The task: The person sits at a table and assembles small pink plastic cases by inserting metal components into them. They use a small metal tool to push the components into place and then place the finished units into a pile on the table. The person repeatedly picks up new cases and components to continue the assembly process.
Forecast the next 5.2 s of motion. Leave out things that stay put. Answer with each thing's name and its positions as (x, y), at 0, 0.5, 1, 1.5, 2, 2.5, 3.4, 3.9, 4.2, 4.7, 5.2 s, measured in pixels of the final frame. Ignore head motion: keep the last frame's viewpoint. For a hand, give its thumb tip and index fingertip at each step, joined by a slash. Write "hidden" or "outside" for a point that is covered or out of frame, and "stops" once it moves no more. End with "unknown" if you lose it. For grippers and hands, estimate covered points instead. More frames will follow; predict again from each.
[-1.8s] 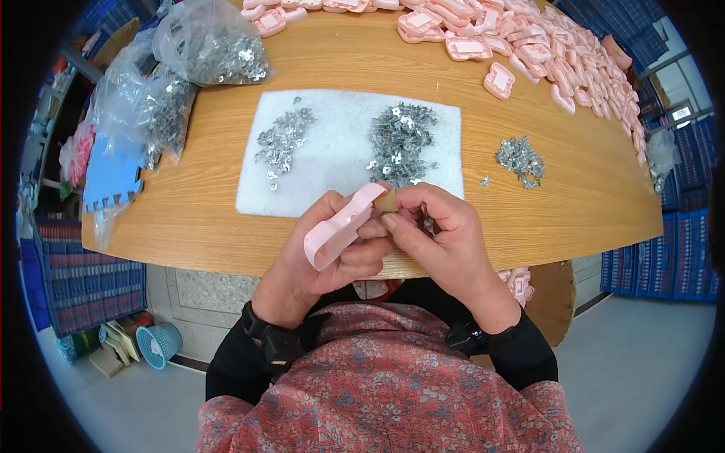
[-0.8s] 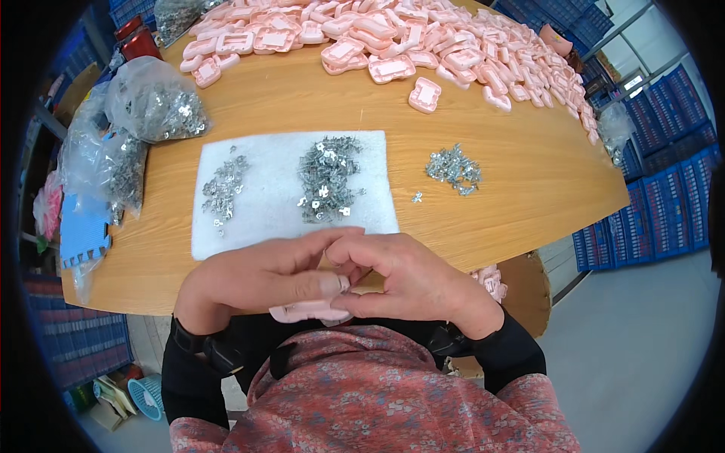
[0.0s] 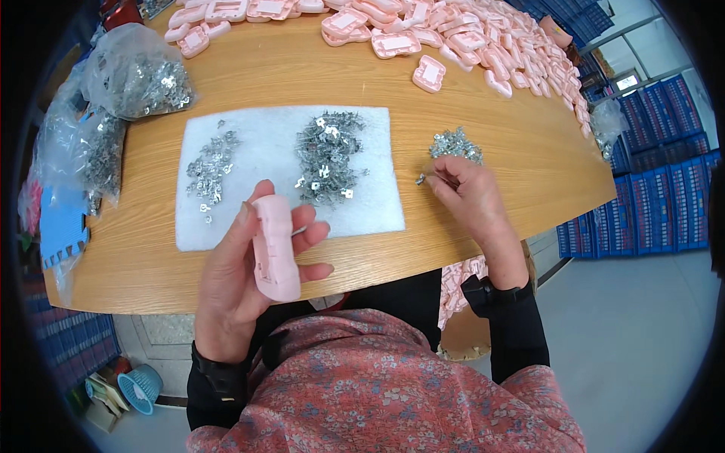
pink plastic case: (275, 248) (283, 245) (290, 236) (285, 237) (298, 238) (343, 210) (346, 239) (347, 240) (355, 250) (357, 252) (357, 239)
thin metal tool: hidden (373, 170) (366, 202) (370, 198) (425, 170) (416, 216) (388, 210) (383, 209) (386, 208) (410, 210) hidden
small metal contact: (420, 179) (420, 179) (420, 179) (420, 179) (414, 171) (380, 214) (359, 215) (356, 214) (360, 219) (367, 228) (366, 219)
left hand: (240, 204)/(279, 184) (282, 224)/(303, 197) (285, 209)/(322, 193) (303, 233)/(310, 195) (323, 236)/(326, 199) (378, 227)/(371, 185) (315, 187)/(370, 191) (324, 189)/(368, 194) (341, 194)/(369, 196) (339, 199)/(371, 195) (342, 203)/(367, 198)
right hand: (433, 182)/(437, 174) (380, 177)/(380, 164) (352, 212)/(353, 199) (381, 199)/(379, 190) (417, 175)/(425, 169) (388, 221)/(405, 220) (373, 218)/(380, 209) (378, 223)/(382, 206) (365, 228)/(361, 209) (379, 226)/(367, 214) (400, 219)/(393, 204)

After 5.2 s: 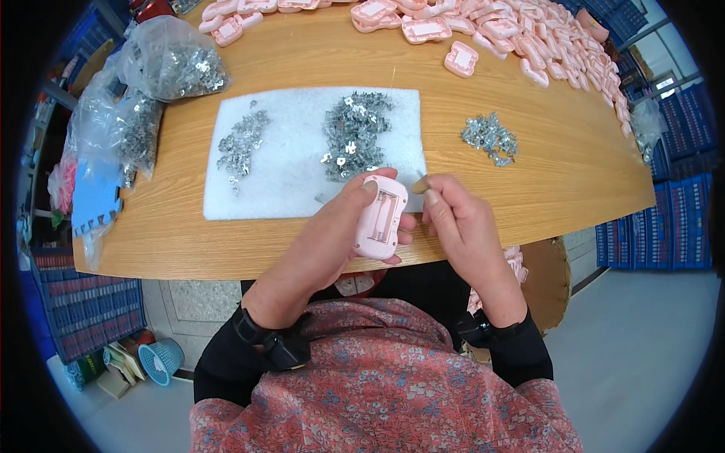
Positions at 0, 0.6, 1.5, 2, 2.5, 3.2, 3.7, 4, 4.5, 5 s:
pink plastic case: (381, 217) (381, 219) (398, 229) (389, 221) (359, 213) (400, 199) (376, 251) (352, 234) stops
thin metal tool: hidden hidden (438, 176) (446, 180) (416, 213) hidden hidden hidden (488, 158) (480, 136)
small pile of metal contacts: (489, 137) (489, 137) (489, 137) (489, 137) (489, 137) (489, 137) (489, 137) (489, 137) (480, 137) (470, 147)
left hand: (366, 179)/(394, 178) (372, 185)/(394, 182) (378, 202)/(391, 181) (389, 202)/(400, 182) (375, 177)/(400, 179) (383, 184)/(394, 162) (399, 219)/(409, 221) (368, 205)/(388, 205) (374, 222)/(388, 209) (372, 217)/(388, 208)
right hand: (425, 199)/(420, 184) (418, 225)/(405, 196) (418, 201)/(412, 192) (427, 200)/(418, 191) (407, 220)/(393, 206) (410, 238)/(434, 204) (430, 249)/(423, 224) (536, 176)/(527, 173) (483, 158)/(483, 147) (472, 144)/(476, 136)

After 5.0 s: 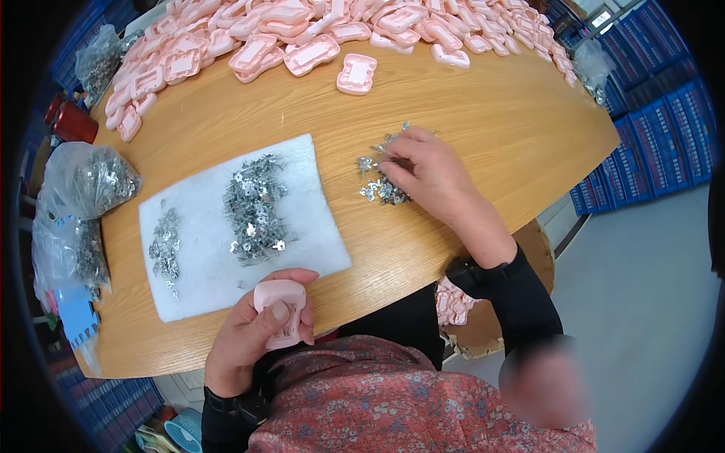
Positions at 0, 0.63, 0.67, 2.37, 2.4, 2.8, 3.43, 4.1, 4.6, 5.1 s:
pink plastic case: (280, 314) (280, 314) (280, 313) (190, 301) stops
thin metal tool: (393, 159) (429, 139) (429, 140) hidden hidden hidden hidden hidden hidden hidden
small pile of metal contacts: (385, 173) (393, 173) (392, 172) (405, 168) stops
clear bag of dark metal springs: (77, 254) (77, 254) (77, 254) (77, 254) (77, 254) (77, 254) (74, 260) (66, 295) stops
clear bag of shiny metal contacts: (91, 181) (91, 181) (91, 181) (91, 181) (91, 181) (91, 181) (91, 181) (91, 181) (97, 187) (85, 208)
left hand: (283, 305)/(308, 276) (284, 306)/(309, 278) (284, 306)/(309, 279) (172, 269)/(154, 247) (143, 271)/(126, 253) (49, 260)/(46, 261) (91, 283)/(81, 280) unknown
right hand: (386, 170)/(389, 159) (428, 149)/(430, 139) (428, 151)/(430, 140) (467, 155)/(466, 155) (465, 160)/(464, 159) (460, 169)/(462, 169) (460, 171)/(462, 172) (459, 176)/(459, 175) stops

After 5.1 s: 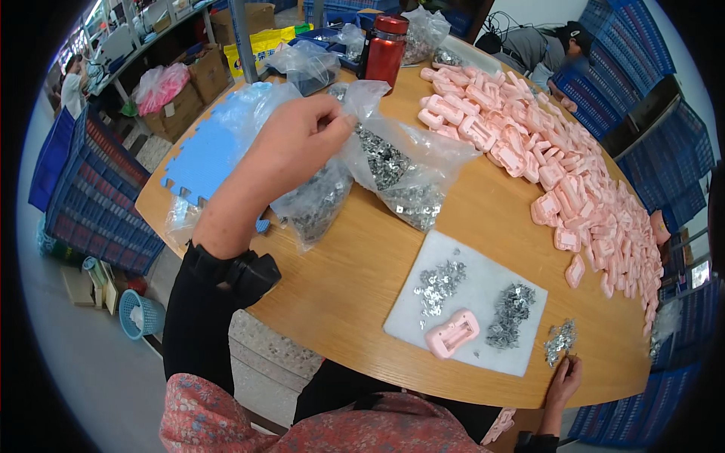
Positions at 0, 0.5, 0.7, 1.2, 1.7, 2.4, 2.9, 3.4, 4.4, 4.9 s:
clear bag of shiny metal contacts: (401, 165) (392, 172) (392, 173) (412, 163) (394, 165) (391, 167) (391, 170) (376, 172) (384, 172) (384, 173)
left hand: (350, 121)/(336, 135) (338, 134)/(327, 144) (334, 138)/(327, 144) (373, 94)/(373, 89) (360, 95)/(357, 91) (385, 92)/(390, 75) (396, 133)/(395, 124) (373, 149)/(367, 133) (380, 116)/(382, 128) (383, 85)/(377, 121)

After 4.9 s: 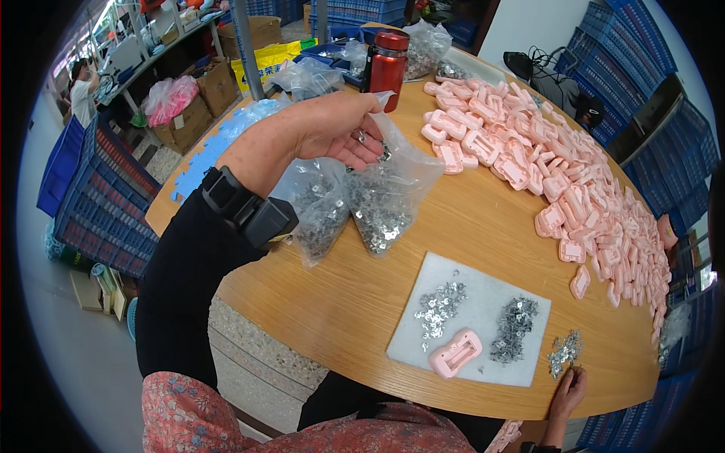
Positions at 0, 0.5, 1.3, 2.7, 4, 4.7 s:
pink plastic case: (455, 353) (455, 353) (455, 353) (455, 353) (481, 327) (461, 368)
left hand: (382, 104)/(379, 139) (389, 83)/(375, 134) (412, 160)/(374, 174) (476, 344)/(482, 320) (495, 323)/(491, 304) (460, 335)/(482, 337)
right hand: (573, 372)/(571, 372) (573, 372)/(572, 372) (569, 374)/(571, 372) (581, 374)/(576, 369) (573, 383)/(575, 375) (555, 380)/(559, 378)

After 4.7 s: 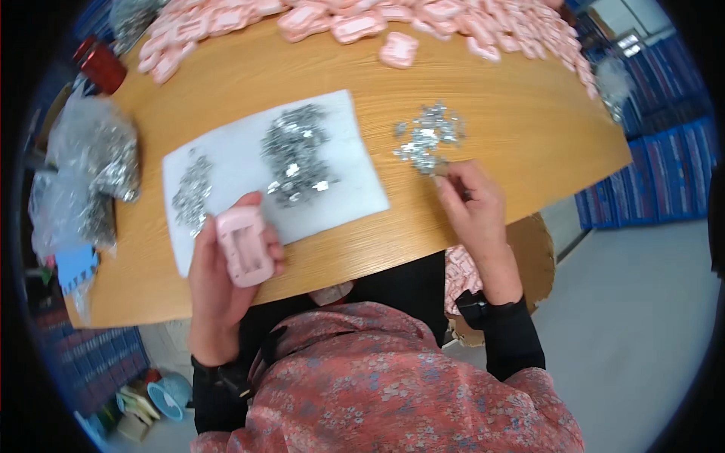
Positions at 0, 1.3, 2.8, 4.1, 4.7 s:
pink plastic case: (245, 246) (255, 239) (323, 221) hidden hidden
thin metal tool: (457, 185) (363, 173) (383, 178) (530, 255) (533, 249)
left hand: (209, 212)/(260, 192) (219, 205)/(272, 190) (327, 245)/(307, 162) (397, 70)/(383, 45) (413, 55)/(402, 22)
right hand: (442, 182)/(446, 175) (357, 183)/(363, 175) (359, 200)/(346, 197) (524, 264)/(528, 258) (528, 254)/(528, 247)

